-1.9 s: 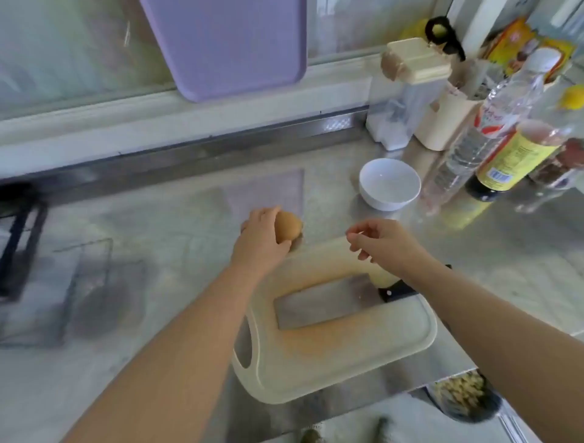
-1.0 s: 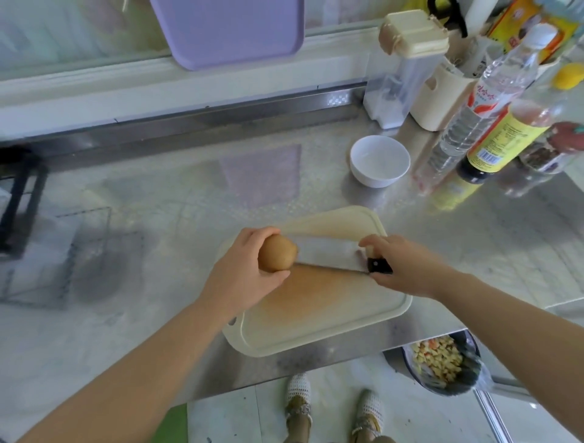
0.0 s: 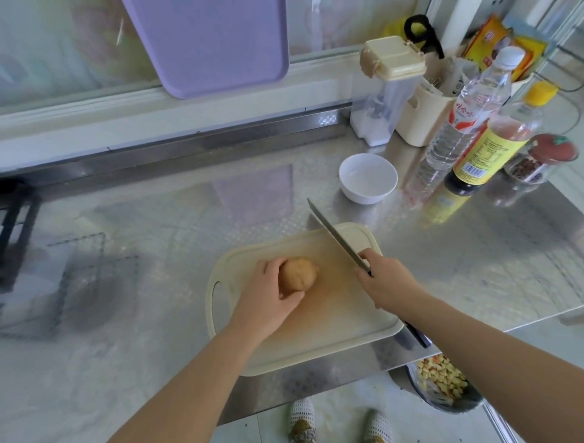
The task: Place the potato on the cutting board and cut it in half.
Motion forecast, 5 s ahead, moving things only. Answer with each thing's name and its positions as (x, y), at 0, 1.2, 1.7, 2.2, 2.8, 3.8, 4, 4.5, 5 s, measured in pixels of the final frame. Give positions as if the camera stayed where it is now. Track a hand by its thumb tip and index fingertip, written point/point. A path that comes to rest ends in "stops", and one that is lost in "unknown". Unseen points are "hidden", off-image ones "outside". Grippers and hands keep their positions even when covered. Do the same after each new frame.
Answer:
cleaver with black handle: (351, 253) (326, 291) (317, 281) (314, 278) (315, 284) (352, 284) (352, 283) (353, 267) (337, 284)
potato: (297, 275) (306, 279) (305, 280) (310, 281) (320, 273) (339, 265) (337, 262) (312, 275) (314, 282)
left hand: (306, 292)/(288, 257) (306, 286)/(296, 278) (303, 279)/(295, 278) (310, 283)/(297, 276) (262, 281)/(250, 253) (346, 280)/(339, 261) (347, 278)/(339, 250) (327, 287)/(314, 259) (310, 285)/(304, 268)
right hand: (356, 266)/(357, 257) (343, 304)/(341, 306) (337, 301)/(331, 289) (326, 301)/(326, 302) (325, 296)/(329, 303) (388, 311)/(372, 297) (381, 301)/(368, 294) (360, 275)/(363, 287) (349, 295)/(350, 305)

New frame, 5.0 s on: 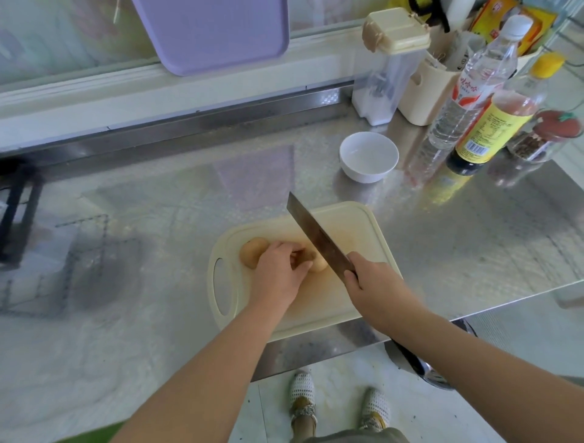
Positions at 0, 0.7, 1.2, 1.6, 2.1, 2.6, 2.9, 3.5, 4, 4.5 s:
cleaver with black handle: (336, 258) (328, 263) (316, 251) (329, 253) (326, 237) (336, 245) (336, 249) (339, 227) (340, 230) (334, 241)
potato: (313, 259) (310, 261) (312, 256) (316, 250) (322, 242) (328, 235) (327, 240) (295, 177) (314, 243) (316, 247)
potato wedge: hidden hidden hidden (306, 259) (263, 292) (261, 287) stops
left hand: (309, 261)/(303, 245) (312, 261)/(305, 251) (313, 264)/(304, 254) (319, 269)/(304, 248) (273, 290)/(261, 265) (323, 223)/(325, 223) (328, 244)/(327, 224) (309, 190)/(298, 167) (323, 249)/(310, 228) (315, 244)/(308, 237)
right hand: (347, 269)/(348, 279) (351, 284)/(344, 279) (331, 269)/(328, 270) (337, 261)/(341, 266) (334, 247)/(338, 253) (358, 262)/(349, 254) (377, 269)/(359, 258) (352, 238)/(354, 240) (350, 242)/(354, 251) (346, 253)/(344, 253)

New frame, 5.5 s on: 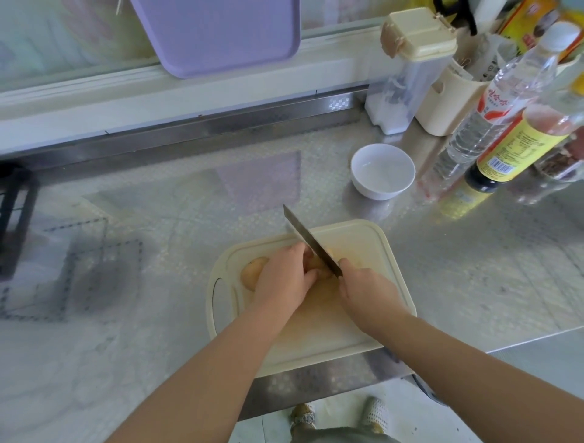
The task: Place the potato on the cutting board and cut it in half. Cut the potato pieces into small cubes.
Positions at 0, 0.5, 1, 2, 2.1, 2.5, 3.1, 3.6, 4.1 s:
cleaver with black handle: (328, 262) (357, 249) (347, 244) (368, 248) (364, 248) (356, 257) (350, 261) (362, 255) (359, 259)
potato: (324, 261) (322, 251) (320, 239) (337, 266) (337, 267) (336, 267) (336, 268) (330, 268) (334, 275)
left hand: (318, 271)/(312, 256) (293, 280)/(294, 268) (312, 231)/(328, 232) (337, 264)/(328, 253) (340, 267)/(328, 256) (342, 269)/(331, 265) (343, 268)/(333, 265) (337, 275)/(330, 258) (335, 278)/(329, 264)
right hand: (345, 277)/(339, 273) (361, 260)/(362, 267) (349, 258)/(357, 260) (382, 260)/(387, 270) (380, 261)/(387, 271) (371, 272)/(375, 275) (362, 273)/(365, 275) (373, 266)/(381, 276) (374, 272)/(380, 280)

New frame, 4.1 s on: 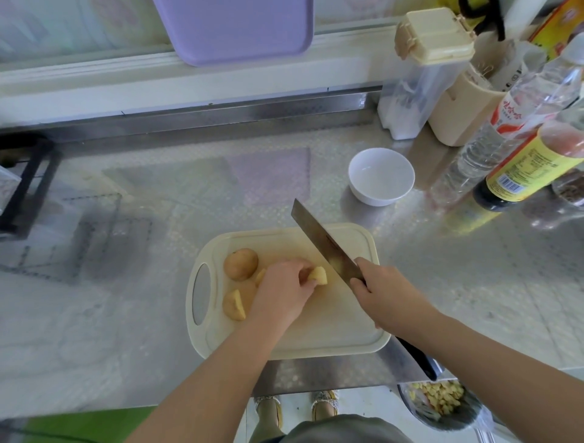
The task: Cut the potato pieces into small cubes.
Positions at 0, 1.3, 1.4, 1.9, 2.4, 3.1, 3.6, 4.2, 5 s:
cleaver with black handle: (341, 263) (334, 275) (332, 275) (338, 268) (335, 269) (320, 272) (335, 267) (326, 274) (327, 268)
left hand: (316, 278)/(314, 264) (326, 281)/(316, 278) (326, 282)/(316, 277) (327, 293)/(321, 272) (315, 280)/(309, 275) (315, 284)/(310, 283) (312, 286)/(310, 281) (312, 287)/(308, 285) (315, 284)/(310, 280)
right hand: (355, 278)/(359, 287) (348, 291)/(345, 288) (346, 290)/(343, 287) (348, 284)/(351, 289) (346, 287)/(348, 289) (336, 290)/(332, 283) (347, 283)/(349, 284) (337, 287)/(338, 290) (339, 283)/(339, 290)

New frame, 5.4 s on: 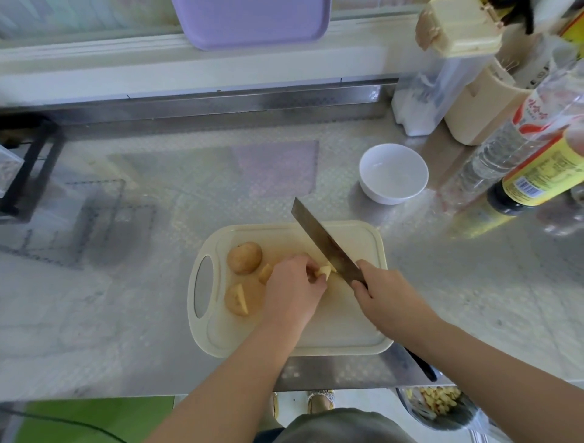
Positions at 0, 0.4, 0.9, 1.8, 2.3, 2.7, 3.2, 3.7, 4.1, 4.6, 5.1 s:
cleaver with black handle: (341, 261) (334, 269) (330, 270) (337, 269) (332, 272) (334, 269) (340, 271) (332, 279) (332, 279) (344, 260) (354, 255)
potato: (325, 271) (321, 273) (320, 275) (322, 273) (323, 274) (321, 274) (318, 281) (321, 281) (321, 284) (327, 276) hidden
left hand: (322, 274)/(320, 270) (323, 275)/(317, 274) (322, 275)/(316, 278) (325, 278)/(317, 275) (325, 280)/(320, 275) (324, 279)/(318, 273) (321, 285)/(315, 283) (322, 287)/(320, 286) (322, 288)/(319, 287) (331, 280)/(325, 279) (287, 217)/(287, 206)
right hand: (354, 280)/(356, 283) (347, 285)/(346, 286) (344, 285)/(341, 281) (352, 285)/(353, 286) (347, 288)/(348, 284) (345, 283)/(347, 287) (351, 288)/(353, 291) (348, 297)/(349, 296) (347, 297)/(344, 294) (353, 279)/(357, 281) (378, 270)/(375, 258)

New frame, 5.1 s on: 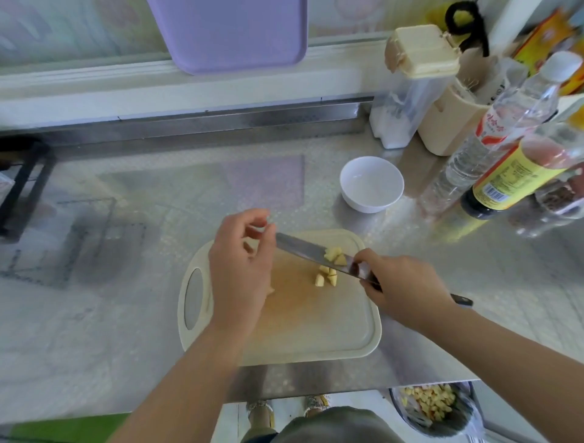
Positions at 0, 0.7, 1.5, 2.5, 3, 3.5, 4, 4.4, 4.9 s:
cleaver with black handle: (338, 262) (355, 283) (326, 287) (328, 272) (323, 269) (315, 274) (313, 275) (331, 268) (318, 276)
potato wedge: (270, 290) (270, 290) (270, 290) (288, 291) (296, 287) (294, 277) (293, 277) (298, 280) (298, 279)
left hand: (271, 227)/(270, 217) (337, 267)/(340, 262) (252, 259)/(260, 248) (293, 303)/(288, 279) (300, 291)/(294, 277) (302, 279)/(287, 274) (301, 280)/(288, 277) (303, 282)/(294, 268) (301, 282)/(291, 272)
right hand: (360, 275)/(358, 264) (375, 285)/(368, 276) (336, 300)/(338, 300) (338, 288)/(339, 286) (335, 285)/(337, 292) (329, 290)/(323, 285) (325, 287)/(322, 286) (338, 283)/(338, 286) (334, 293)/(331, 291)

